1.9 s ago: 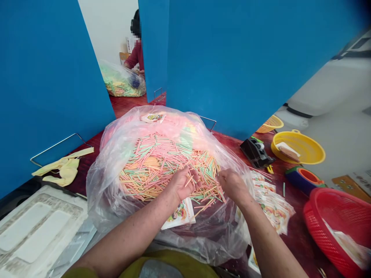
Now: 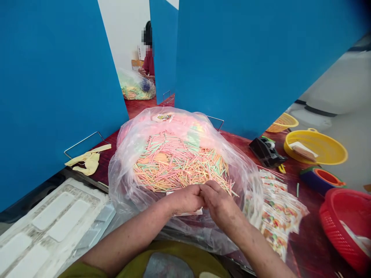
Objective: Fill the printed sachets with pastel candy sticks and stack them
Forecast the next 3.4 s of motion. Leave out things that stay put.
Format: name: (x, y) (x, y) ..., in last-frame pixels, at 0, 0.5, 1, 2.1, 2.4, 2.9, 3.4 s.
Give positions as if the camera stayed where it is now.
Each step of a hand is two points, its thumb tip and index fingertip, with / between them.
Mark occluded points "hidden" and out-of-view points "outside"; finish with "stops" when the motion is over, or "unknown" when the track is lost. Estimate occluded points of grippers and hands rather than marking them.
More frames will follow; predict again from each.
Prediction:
printed white sachet: (189, 212) (189, 212) (185, 194) (183, 182) (181, 182) (187, 182) (217, 196)
left hand: (207, 202)/(210, 202) (186, 193)/(182, 188) (183, 183)/(180, 185) (184, 180)/(189, 177) (181, 177)/(186, 172) (184, 184)/(190, 179) (201, 193)/(208, 189)
right hand: (207, 192)/(199, 193) (208, 189)/(202, 190) (200, 194)/(193, 197) (226, 180)/(219, 167) (202, 181)/(196, 173) (218, 177)/(215, 171) (219, 197)/(215, 180)

